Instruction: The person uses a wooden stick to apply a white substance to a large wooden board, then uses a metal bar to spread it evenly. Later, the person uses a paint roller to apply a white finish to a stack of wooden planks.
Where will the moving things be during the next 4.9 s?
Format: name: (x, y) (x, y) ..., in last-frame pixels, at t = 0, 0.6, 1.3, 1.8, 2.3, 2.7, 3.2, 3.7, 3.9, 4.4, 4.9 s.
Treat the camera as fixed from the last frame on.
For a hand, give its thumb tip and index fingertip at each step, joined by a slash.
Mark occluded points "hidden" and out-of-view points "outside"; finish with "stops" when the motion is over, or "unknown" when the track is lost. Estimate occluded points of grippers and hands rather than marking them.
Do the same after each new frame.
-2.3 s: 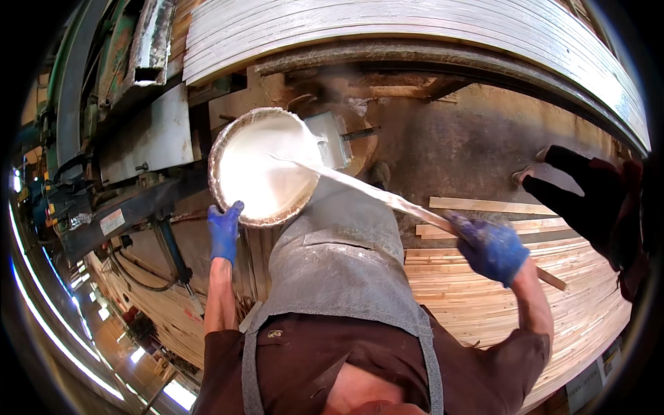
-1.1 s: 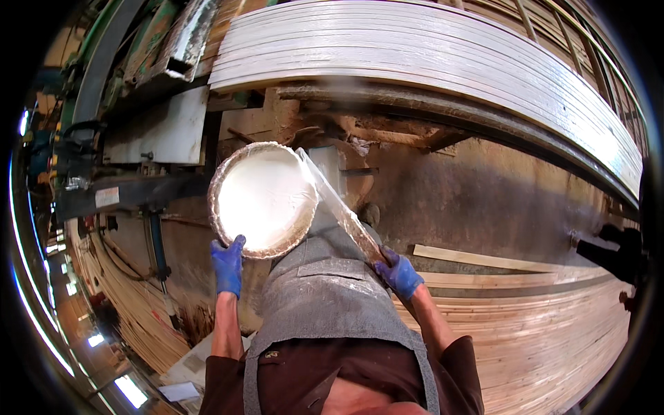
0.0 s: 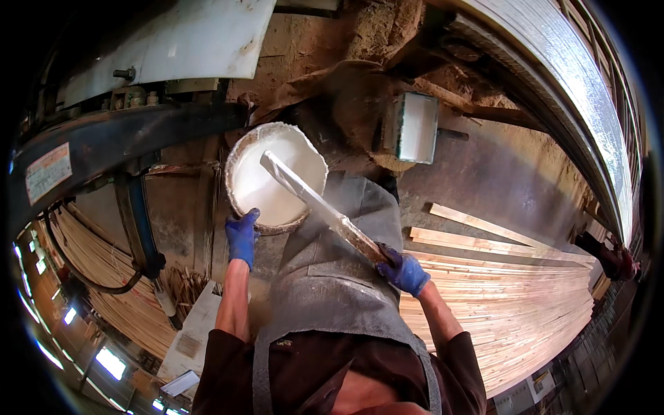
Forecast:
round glue-crusted bucket: (276, 177) (283, 145) (280, 142) (277, 147) (273, 150) (283, 138) (281, 139) (280, 140) (282, 138) (277, 148) (284, 140)
wooden stirring stick: (327, 211) (212, 187) (224, 163) stops
small metal scraper: hidden hidden (361, 146) (352, 146) (345, 146) (339, 147) (336, 164) (316, 186) (342, 157) (304, 187) (329, 193)
left hand: (258, 214)/(248, 214) (260, 157)/(260, 154) (243, 151)/(242, 147) (232, 165)/(233, 163) (231, 173)/(231, 168) (250, 150)/(250, 148) (250, 147)/(245, 144) (248, 150)/(244, 147) (252, 148)/(249, 146) (242, 156)/(249, 159) (246, 174)/(250, 179)
right hand: (380, 266)/(382, 246) (261, 203)/(260, 191) (356, 165)/(362, 163) (341, 149)/(343, 146) (333, 154)/(330, 147) (345, 167)/(344, 152) (343, 180)/(339, 166) (325, 196)/(324, 187) (339, 166)/(339, 158) (310, 201)/(307, 193) (335, 209)/(334, 197)

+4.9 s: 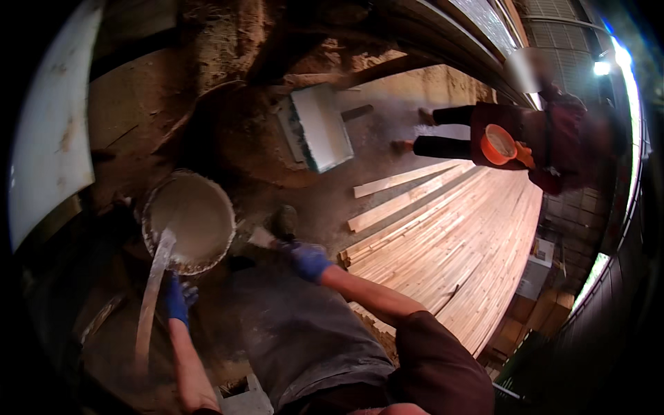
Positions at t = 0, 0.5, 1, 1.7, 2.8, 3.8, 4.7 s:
teal box glue roller: (320, 129) (320, 129) (307, 132) (442, 117) (529, 2) (535, 52) (539, 83)
left hand: (172, 273)/(179, 275) (210, 334)/(220, 333) (266, 346)/(277, 345) (341, 308)/(331, 309) (446, 127)/(448, 131) (553, 97)/(547, 89) (499, 146)/(499, 149)
right hand: (287, 255)/(277, 243) (293, 206)/(293, 185) (338, 130)/(329, 126) (446, 136)/(430, 121) (524, 12)/(519, 9) (531, 55)/(527, 50) (538, 89)/(536, 86)

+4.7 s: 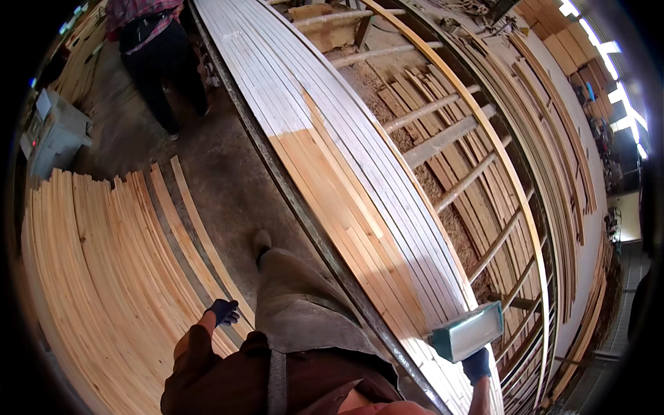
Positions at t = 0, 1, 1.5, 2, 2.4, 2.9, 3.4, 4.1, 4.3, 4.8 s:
teal box glue roller: (467, 332) (368, 110) (493, 334) (503, 365) (509, 402) outside outside outside outside outside
left hand: (237, 300)/(238, 309) (235, 299)/(240, 300) (283, 348)/(287, 346) (338, 409)/(338, 408) outside outside outside outside outside outside
right hand: (462, 351)/(464, 345) (381, 138)/(377, 130) (490, 347)/(492, 335) (498, 376)/(498, 372) (505, 407)/(507, 401) outside outside outside outside outside

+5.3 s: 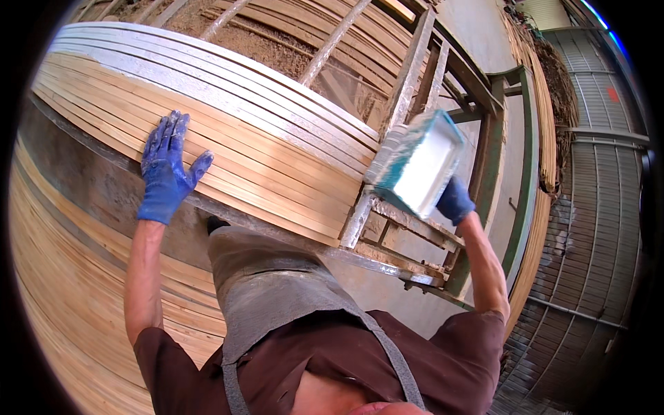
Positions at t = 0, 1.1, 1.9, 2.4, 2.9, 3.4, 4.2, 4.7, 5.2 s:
teal box glue roller: (419, 164) (360, 172) (189, 70) (430, 164) (415, 166) (294, 155) (380, 207) (62, 97) (280, 187)
left hand: (206, 153)/(186, 115) (188, 141)/(182, 109) (124, 190)/(100, 173) (164, 165)/(127, 147) (159, 162)/(129, 144) (156, 162)/(133, 145) (146, 179)/(129, 161) (149, 243)/(156, 230) (149, 265)/(153, 261)
right hand: (424, 182)/(422, 175) (366, 194)/(363, 177) (196, 79)/(196, 74) (434, 186)/(433, 180) (428, 184)/(420, 173) (324, 191)/(325, 186) (386, 227)/(383, 210) (91, 114)/(96, 110) (302, 186)/(289, 179)

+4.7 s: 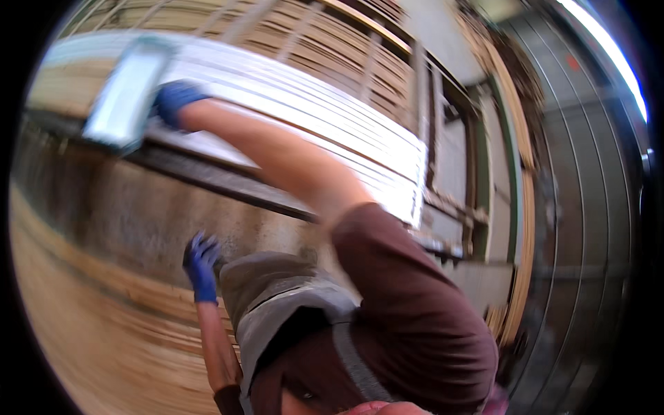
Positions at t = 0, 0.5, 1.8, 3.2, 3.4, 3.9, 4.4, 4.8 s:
teal box glue roller: (130, 93) (329, 172) hidden (78, 114) (132, 136) (142, 122) hidden hidden
left hand: (197, 242)/(202, 232) (184, 276)/(189, 274) (54, 225)/(59, 224) (41, 192)/(43, 197) (43, 195)/(44, 201) (39, 211)/(41, 216) (28, 218)/(31, 221) unknown
right hand: (159, 114)/(162, 114) (346, 167)/(334, 168) (53, 78)/(55, 73) (70, 126)/(76, 127) (118, 158)/(131, 154) (133, 136)/(144, 127) unknown

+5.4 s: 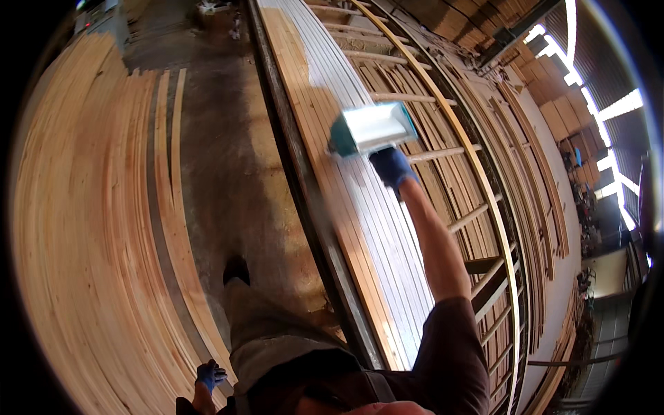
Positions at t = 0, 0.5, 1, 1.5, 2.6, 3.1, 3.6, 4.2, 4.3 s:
teal box glue roller: (373, 130) (297, 44) (362, 257) (433, 399) (380, 72) (329, 86) (274, 1) (278, 54) (283, 65)
left hand: (214, 359)/(219, 365) (168, 236)/(173, 242) (195, 219)/(200, 217) (224, 255)/(223, 260) (183, 163)/(187, 169) (174, 168)/(175, 175) (172, 93)/(176, 97) (165, 99)/(164, 105) (166, 96)/(166, 101)
right hand: (373, 152)/(374, 150) (291, 65)/(294, 65) (365, 279)/(367, 280) (423, 410)/(427, 405) (374, 86)/(378, 87) (329, 92)/(332, 91) (275, 7)/(277, 8) (272, 54)/(273, 59) (275, 65)/(277, 70)

